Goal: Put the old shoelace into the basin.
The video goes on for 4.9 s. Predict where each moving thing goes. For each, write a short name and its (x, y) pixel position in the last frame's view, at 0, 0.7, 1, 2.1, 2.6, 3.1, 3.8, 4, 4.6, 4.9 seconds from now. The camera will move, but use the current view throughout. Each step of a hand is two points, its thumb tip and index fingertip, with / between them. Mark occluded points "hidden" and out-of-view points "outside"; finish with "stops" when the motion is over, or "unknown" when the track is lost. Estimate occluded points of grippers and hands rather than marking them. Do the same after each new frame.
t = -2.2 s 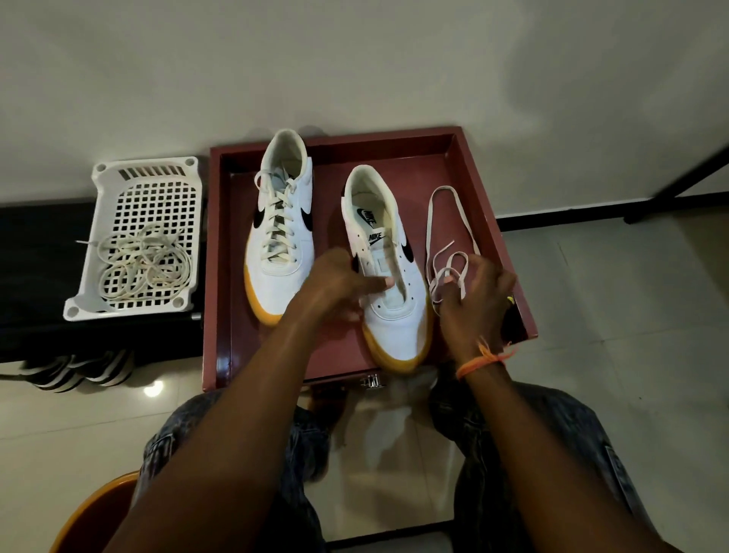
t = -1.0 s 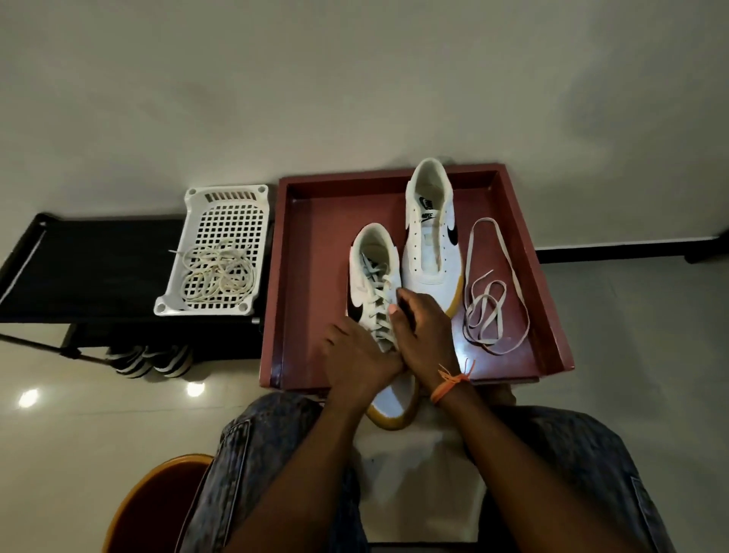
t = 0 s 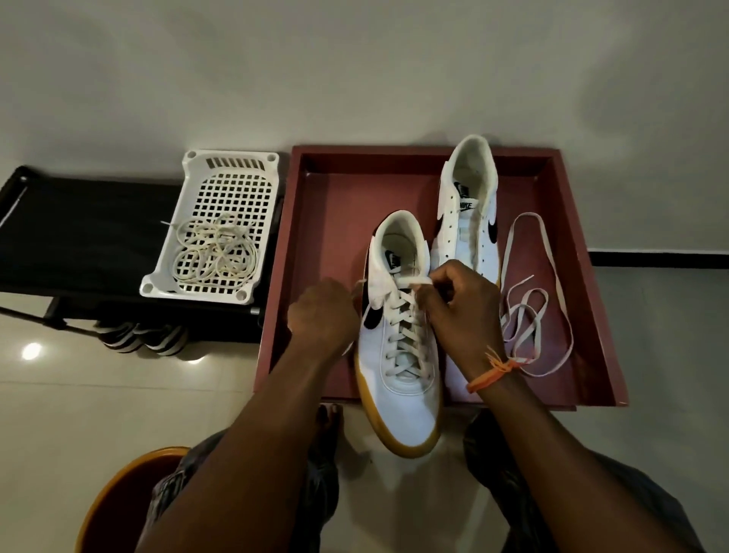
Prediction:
left hand: (343, 305)/(331, 295) (383, 262)/(388, 265) (394, 262)/(362, 273) (391, 278)/(359, 273) (391, 278)/(363, 275) (389, 278)/(368, 274) (396, 271)/(375, 262) (404, 295)/(405, 290) (394, 267)/(384, 278) (402, 288)/(388, 291)
right hand: (416, 279)/(428, 287) (470, 330)/(496, 342) (402, 289)/(403, 287) (457, 270)/(454, 273) (411, 281)/(409, 282) (402, 292)/(396, 273) (490, 297)/(486, 300) (452, 325)/(477, 287) (412, 344)/(417, 317) (411, 337)/(413, 314)

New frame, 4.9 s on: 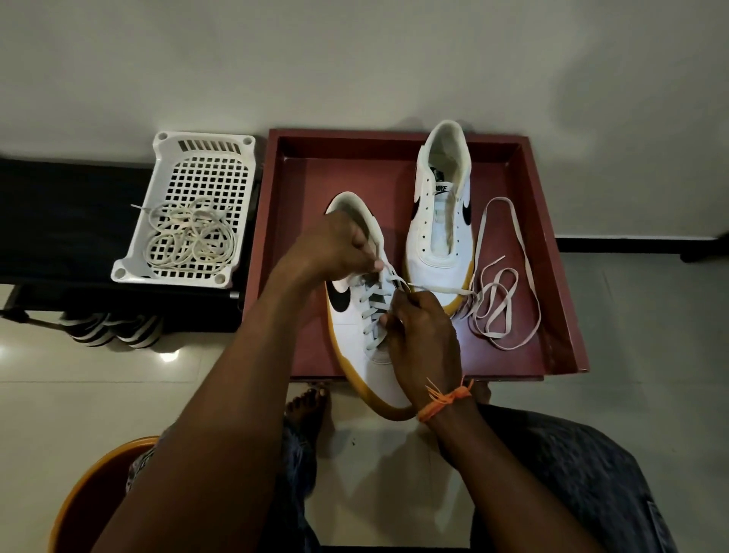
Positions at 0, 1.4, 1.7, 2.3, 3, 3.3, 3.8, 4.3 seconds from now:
off-white shoelace: (375, 296) (371, 289) (366, 283) (371, 291) (379, 298) stops
left hand: (381, 267)/(367, 270) (359, 245)/(370, 226) (345, 225)/(348, 210) (366, 261)/(371, 261) (391, 265)/(396, 262) (393, 257)/(390, 260) (383, 254)/(382, 253) (352, 246)/(365, 229)
right hand: (390, 314)/(391, 293) (383, 305)/(389, 283) (382, 301)/(389, 281) (388, 272)/(394, 248) (414, 258)/(409, 263) (400, 255)/(405, 252) (381, 267)/(403, 244) (420, 268)/(408, 218)

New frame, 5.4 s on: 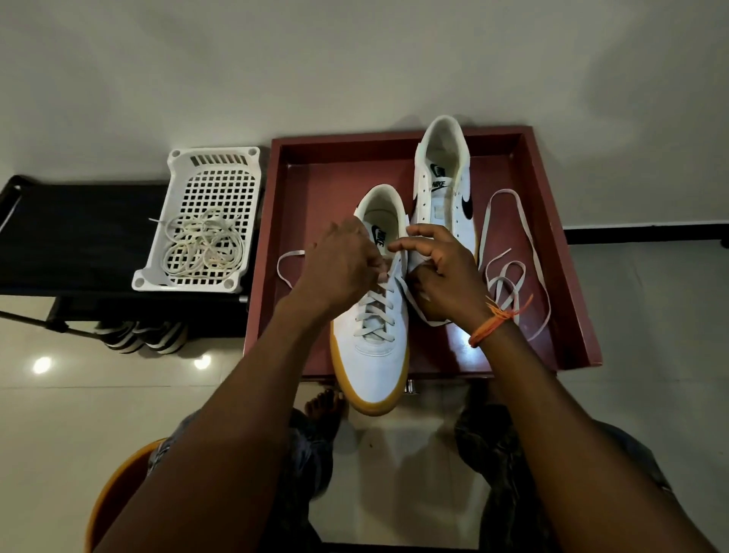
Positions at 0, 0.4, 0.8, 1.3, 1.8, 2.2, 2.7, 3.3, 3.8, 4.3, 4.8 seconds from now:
left hand: (388, 268)/(384, 263) (313, 267)/(308, 249) (372, 261)/(377, 231) (375, 265)/(387, 243) (334, 240)/(324, 244) (389, 270)/(396, 264) (385, 265)/(370, 274) (366, 232)/(348, 234) (365, 248)/(350, 235) stops
right hand: (425, 269)/(391, 246) (421, 271)/(392, 245) (443, 265)/(398, 245) (428, 266)/(400, 243) (422, 267)/(399, 245) (421, 266)/(397, 243) (393, 272)/(396, 248) (380, 273)/(372, 266) (398, 269)/(397, 277) (414, 265)/(407, 267) (395, 259)/(394, 266)

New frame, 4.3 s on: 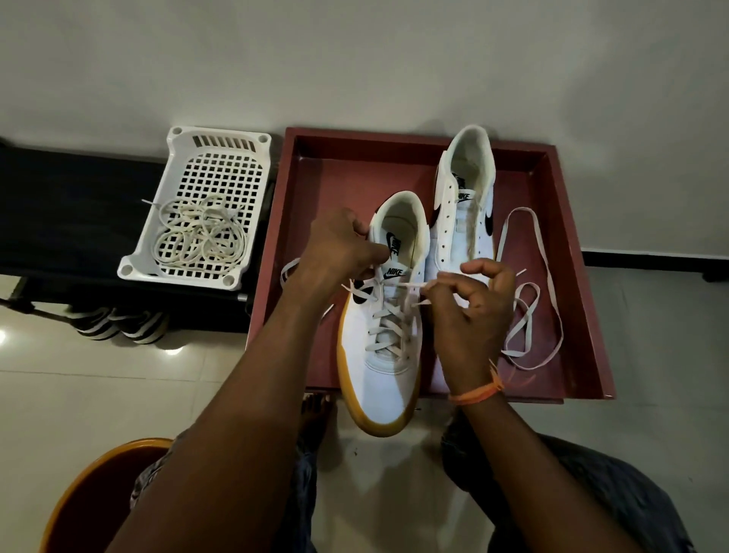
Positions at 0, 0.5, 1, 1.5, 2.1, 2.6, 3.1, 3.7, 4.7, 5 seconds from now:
off-white shoelace: (388, 309) (386, 310) (380, 313) (381, 311) (380, 311) (380, 312) (389, 319) (378, 322) (387, 315) (377, 321)
right hand: (438, 282)/(431, 284) (419, 275)/(417, 282) (395, 285)/(397, 284) (395, 282)/(396, 268) (394, 289)/(393, 269) (397, 287)/(395, 262) (466, 258)/(452, 268) (394, 304)/(390, 301) (441, 281)/(437, 287) (396, 302)/(389, 294)

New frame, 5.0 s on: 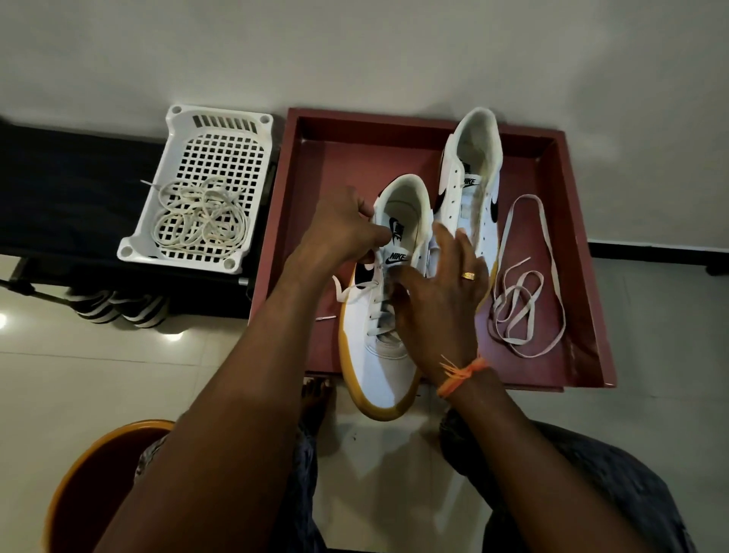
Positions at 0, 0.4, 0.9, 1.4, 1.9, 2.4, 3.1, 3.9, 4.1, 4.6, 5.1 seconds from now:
white Nike sneaker with lace: (385, 298) (385, 298) (386, 298) (387, 298) (386, 299) (392, 298) (382, 285) stops
off-white shoelace: (379, 306) (391, 301) (392, 301) (388, 310) (385, 310) (397, 307) (393, 299) (395, 295) (387, 295) (385, 288) (374, 278)
left hand: (385, 239)/(379, 223) (382, 238)/(376, 223) (382, 238)/(376, 219) (382, 238)/(376, 221) (382, 239)/(376, 221) (381, 241)/(374, 213) (384, 271)/(390, 239) (397, 264)/(394, 253) (397, 272)/(393, 266) (393, 255)/(374, 230) (325, 224)/(320, 214)
right hand: (399, 287)/(391, 278) (459, 256)/(456, 249) (464, 239)/(459, 243) (405, 263)/(408, 273) (395, 287)/(394, 276) (429, 251)/(421, 266) (463, 242)/(447, 219) (438, 247)/(439, 263) (388, 296)/(405, 308) stops

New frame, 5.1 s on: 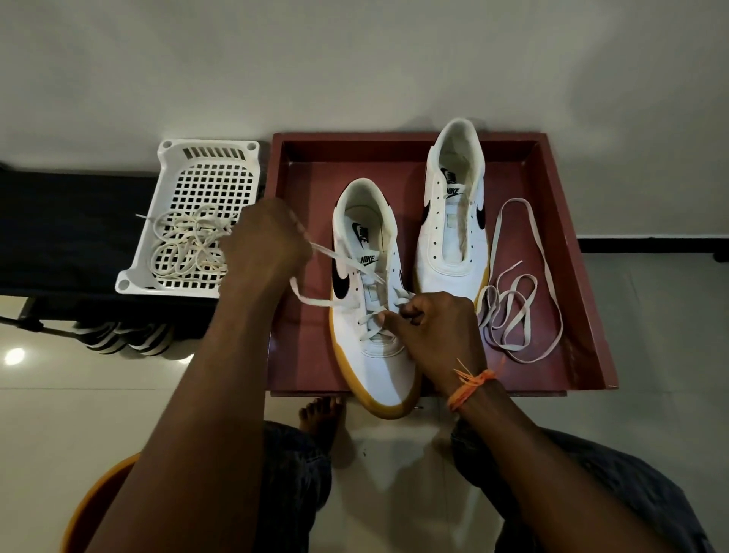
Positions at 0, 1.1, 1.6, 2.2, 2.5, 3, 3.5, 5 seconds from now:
off-white shoelace: (364, 294) (373, 303) (377, 312) (371, 308) (377, 314) (373, 315) (370, 317) (368, 306)
left hand: (311, 244)/(306, 235) (371, 264)/(374, 248) (382, 278)/(372, 278) (352, 274)/(321, 267) (384, 294)/(379, 271) (374, 280)/(360, 287) (318, 279)/(314, 268) (363, 259)/(354, 228)
right hand: (378, 310)/(398, 319) (378, 310)/(399, 314) (412, 297)/(440, 332) (375, 312)/(414, 332) (389, 289)/(415, 294) (386, 295)/(391, 289) (391, 295)/(397, 286) (404, 282)/(404, 263)

